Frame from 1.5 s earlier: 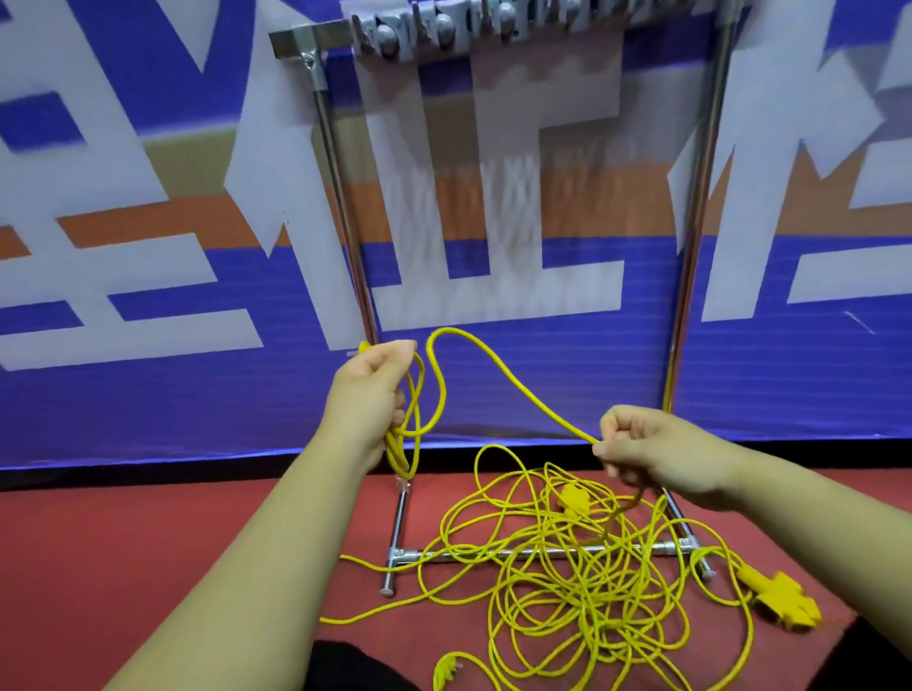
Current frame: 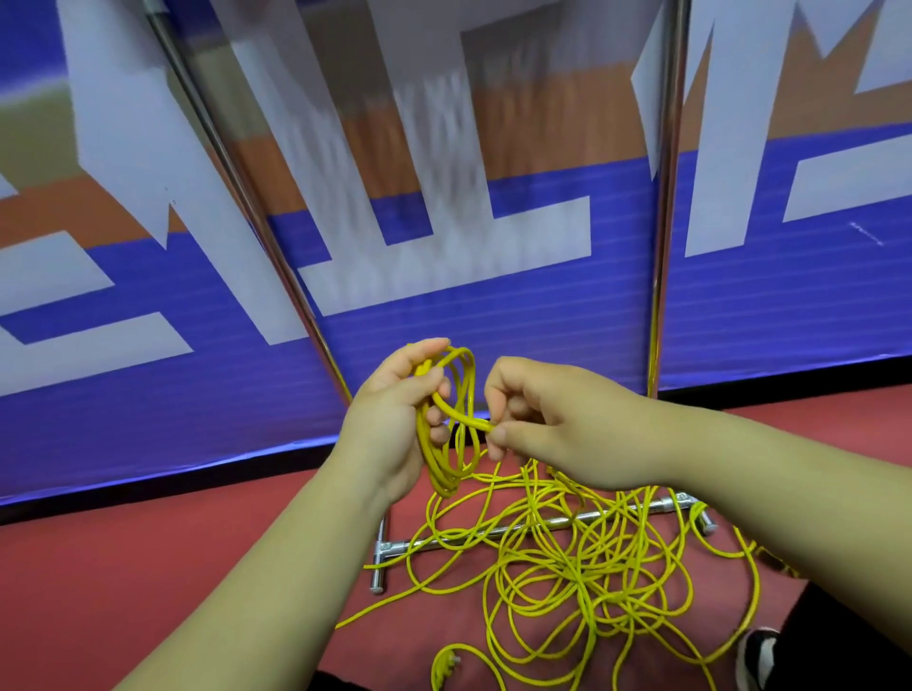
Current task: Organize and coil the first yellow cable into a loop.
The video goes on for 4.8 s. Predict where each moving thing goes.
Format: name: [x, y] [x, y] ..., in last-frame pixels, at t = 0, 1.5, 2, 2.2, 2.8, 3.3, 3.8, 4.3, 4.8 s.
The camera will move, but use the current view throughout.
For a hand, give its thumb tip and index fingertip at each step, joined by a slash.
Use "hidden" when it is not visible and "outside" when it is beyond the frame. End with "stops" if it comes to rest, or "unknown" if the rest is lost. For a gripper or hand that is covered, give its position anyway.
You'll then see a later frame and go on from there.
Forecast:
yellow extension cable: [449, 425] [386, 432] [446, 466] [450, 437] [397, 431] [383, 447] [442, 442] [427, 431] [344, 406]
left hand: [445, 373]/[455, 344] [349, 363]/[354, 330] [467, 416]/[475, 440] [428, 375]/[432, 400] [365, 357]/[388, 363] [360, 378]/[376, 358] [421, 390]/[424, 346] [411, 374]/[412, 346] [296, 338]/[288, 308]
right hand: [494, 430]/[502, 419] [511, 431]/[534, 427] [486, 388]/[498, 373] [499, 413]/[514, 389] [520, 369]/[530, 358] [550, 365]/[537, 370] [512, 385]/[495, 376] [482, 433]/[455, 428] [487, 458]/[505, 453]

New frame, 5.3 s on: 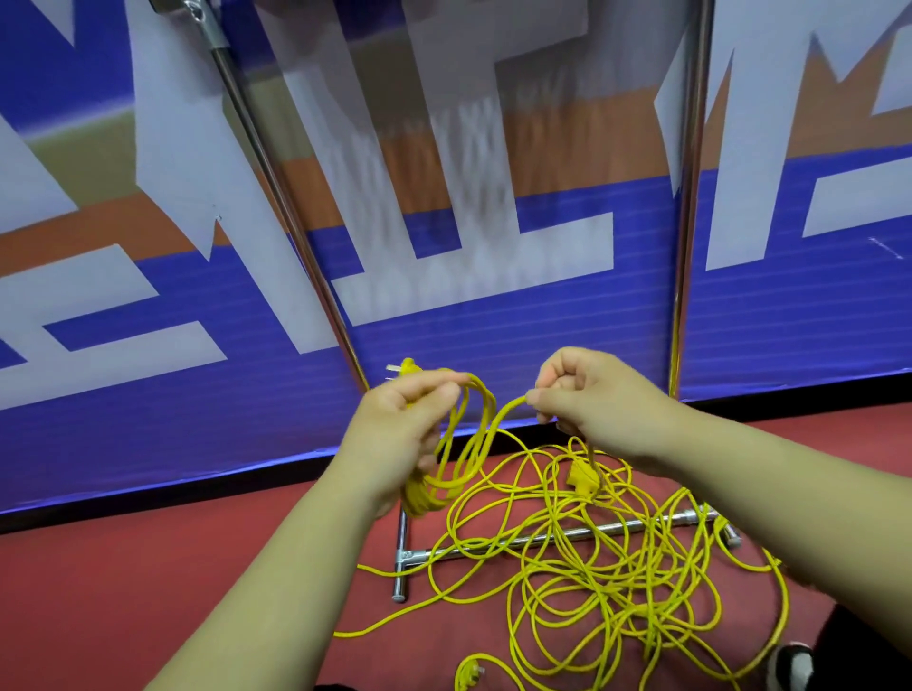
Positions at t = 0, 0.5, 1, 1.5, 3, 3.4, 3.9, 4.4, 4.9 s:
yellow extension cable: [459, 445] [449, 414] [422, 437] [455, 434] [437, 443] [475, 447] [498, 458] [491, 457] [426, 405]
left hand: [450, 387]/[471, 381] [419, 346]/[429, 346] [395, 364]/[411, 365] [449, 376]/[463, 343] [402, 375]/[416, 352] [447, 388]/[465, 353] [466, 367]/[503, 365] [477, 384]/[496, 371] [370, 345]/[379, 321]
right hand: [525, 392]/[536, 392] [548, 407]/[564, 408] [564, 369]/[568, 370] [531, 404]/[533, 405] [578, 392]/[570, 388] [585, 365]/[574, 356] [562, 356]/[542, 347] [510, 426]/[487, 433] [505, 470]/[514, 458]

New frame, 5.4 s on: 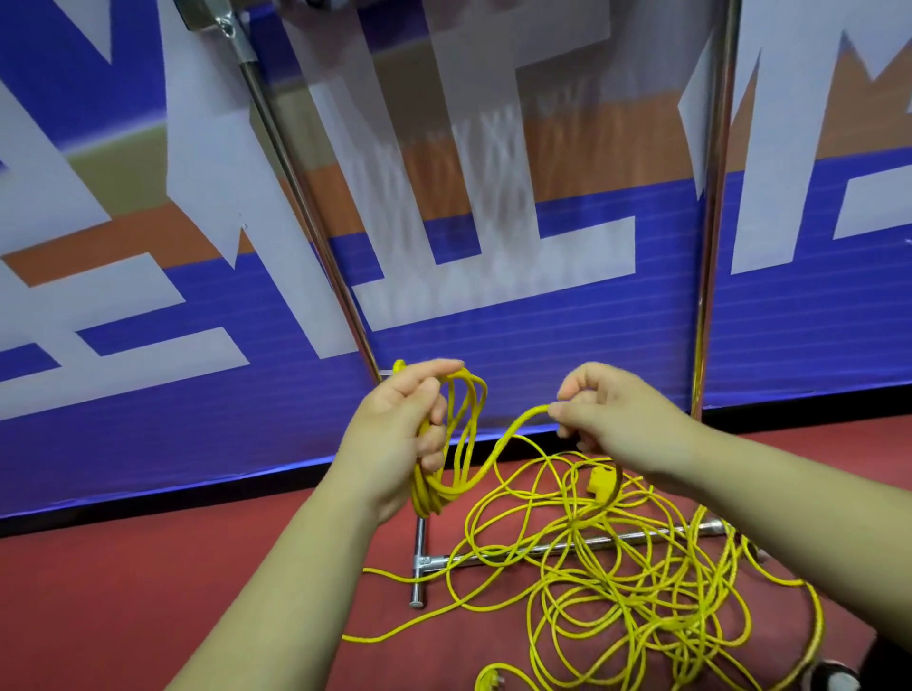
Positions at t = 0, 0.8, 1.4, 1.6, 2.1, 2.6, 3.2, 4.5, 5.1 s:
yellow extension cable: [456, 445] [431, 410] [407, 440] [420, 426] [509, 452] [516, 464] [442, 420] [536, 476] [409, 403]
left hand: [434, 383]/[461, 367] [370, 340]/[385, 351] [368, 378]/[378, 356] [390, 357]/[411, 342] [481, 366]/[514, 349] [505, 382]/[530, 402] [395, 363]/[405, 342] [552, 430]/[569, 437] [347, 337]/[361, 343]
right hand: [549, 409]/[559, 402] [584, 441]/[594, 440] [591, 422]/[587, 427] [598, 420]/[594, 429] [584, 370]/[574, 374] [549, 417]/[532, 423] [533, 485]/[549, 482] [565, 406]/[571, 401] [576, 439]/[568, 428]

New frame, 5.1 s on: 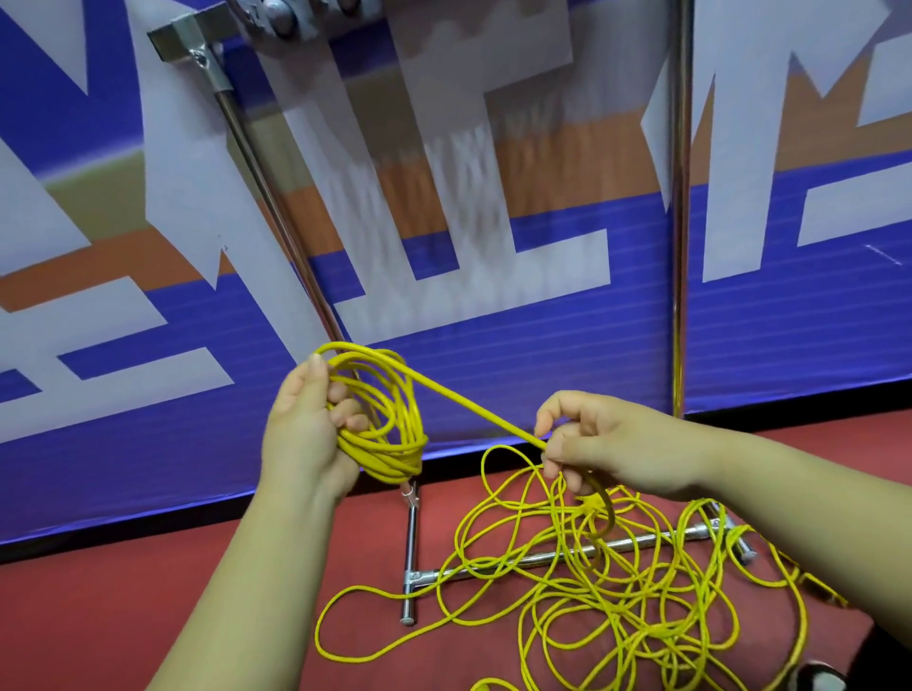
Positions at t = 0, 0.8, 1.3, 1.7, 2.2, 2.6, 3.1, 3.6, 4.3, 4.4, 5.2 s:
yellow extension cable: [382, 420] [371, 440] [490, 462] [495, 476] [458, 428] [411, 435] [413, 446] [429, 451] [458, 428] [411, 422] [383, 427]
left hand: [320, 357]/[334, 363] [353, 379]/[361, 350] [453, 383]/[492, 361] [463, 381]/[515, 390] [418, 373]/[425, 351] [359, 373]/[367, 356] [374, 373]/[376, 347] [411, 384]/[430, 373] [439, 367]/[458, 381] [370, 351]/[384, 364] [342, 364]/[355, 339]
right hand: [546, 451]/[538, 440] [570, 429]/[556, 427] [558, 383]/[542, 378] [537, 410]/[509, 413] [530, 460]/[528, 453] [519, 487]/[532, 483] [485, 479]/[503, 476] [538, 439]/[559, 428] [570, 405]/[588, 399] [577, 418]/[588, 414] [574, 434]/[553, 437]

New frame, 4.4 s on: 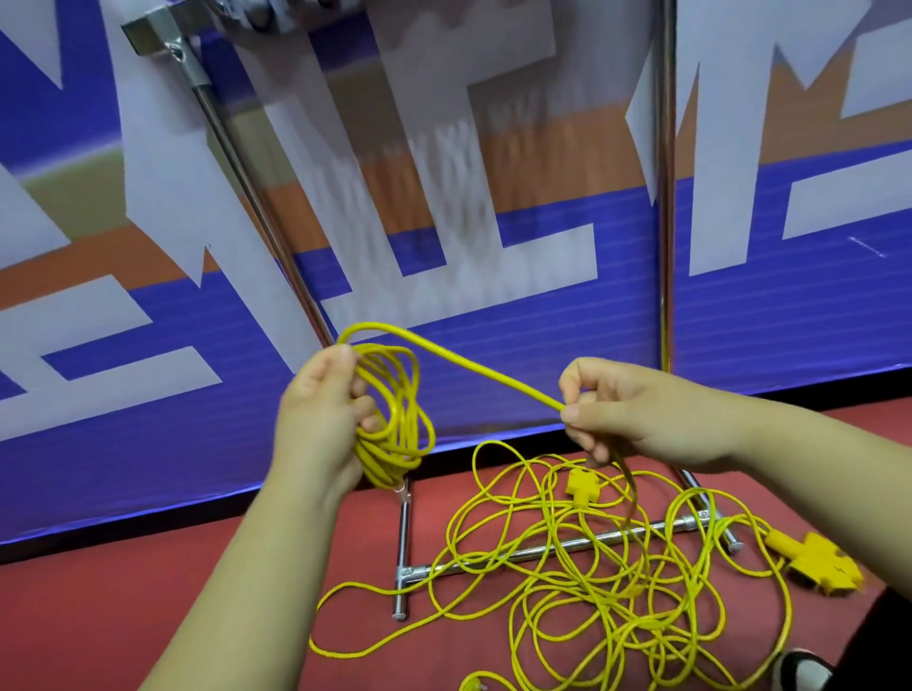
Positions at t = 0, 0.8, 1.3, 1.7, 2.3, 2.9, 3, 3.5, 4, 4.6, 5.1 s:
yellow extension cable: [392, 420] [365, 426] [475, 463] [494, 485] [512, 473] [470, 431] [466, 432] [409, 423] [391, 436] [482, 465] [354, 429]
left hand: [351, 349]/[364, 362] [322, 362]/[335, 337] [451, 401]/[480, 365] [480, 393]/[528, 390] [492, 386]/[527, 388] [465, 382]/[459, 358] [468, 388]/[453, 358] [381, 371]/[363, 340] [364, 376]/[366, 349] [480, 409]/[496, 427] [293, 365]/[313, 366]
right hand: [557, 414]/[568, 410] [556, 430]/[536, 433] [545, 369]/[537, 372] [537, 407]/[529, 391] [528, 423]/[540, 410] [500, 443]/[515, 433] [495, 446]/[510, 436] [508, 465]/[524, 456] [504, 443]/[529, 441] [524, 402]/[537, 393] [546, 399]/[523, 387]

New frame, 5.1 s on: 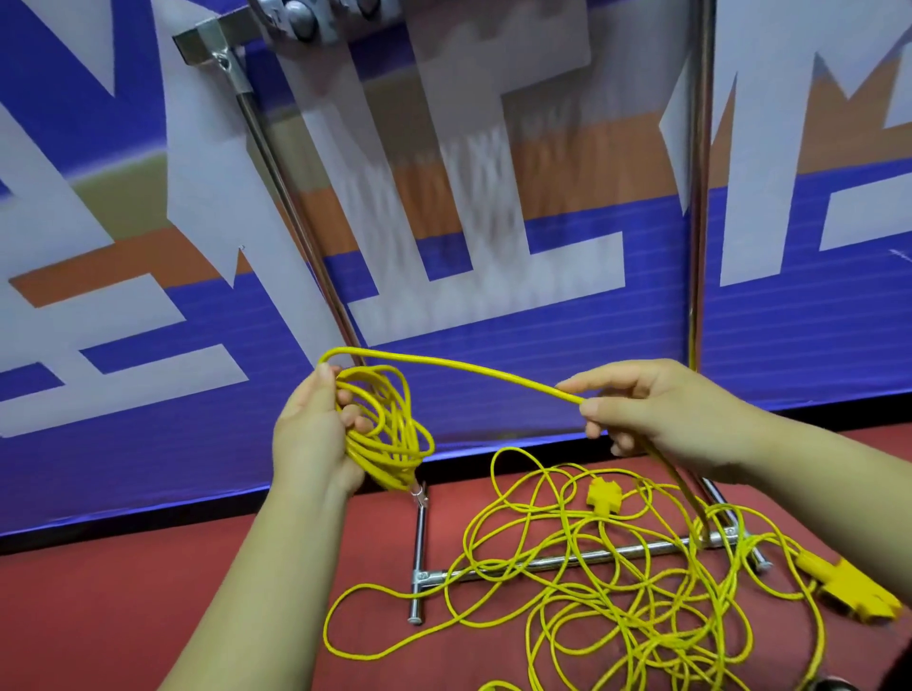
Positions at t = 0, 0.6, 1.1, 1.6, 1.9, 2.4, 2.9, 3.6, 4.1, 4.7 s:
yellow extension cable: [386, 430] [397, 439] [495, 467] [529, 485] [538, 486] [515, 446] [503, 427] [396, 433] [488, 502] [426, 436]
left hand: [327, 364]/[346, 366] [375, 386]/[380, 358] [461, 399]/[498, 371] [501, 410]/[534, 379] [537, 413]/[565, 405] [507, 392]/[510, 379] [490, 383]/[492, 350] [360, 380]/[356, 356] [504, 445]/[519, 419] [394, 370]/[408, 380]
right hand: [580, 406]/[557, 394] [585, 429]/[567, 428] [588, 395]/[566, 385] [575, 405]/[566, 392] [562, 426]/[565, 407] [547, 451]/[563, 439] [532, 461]/[556, 451] [532, 483]/[581, 482] [527, 417]/[533, 412] [602, 420]/[614, 423]

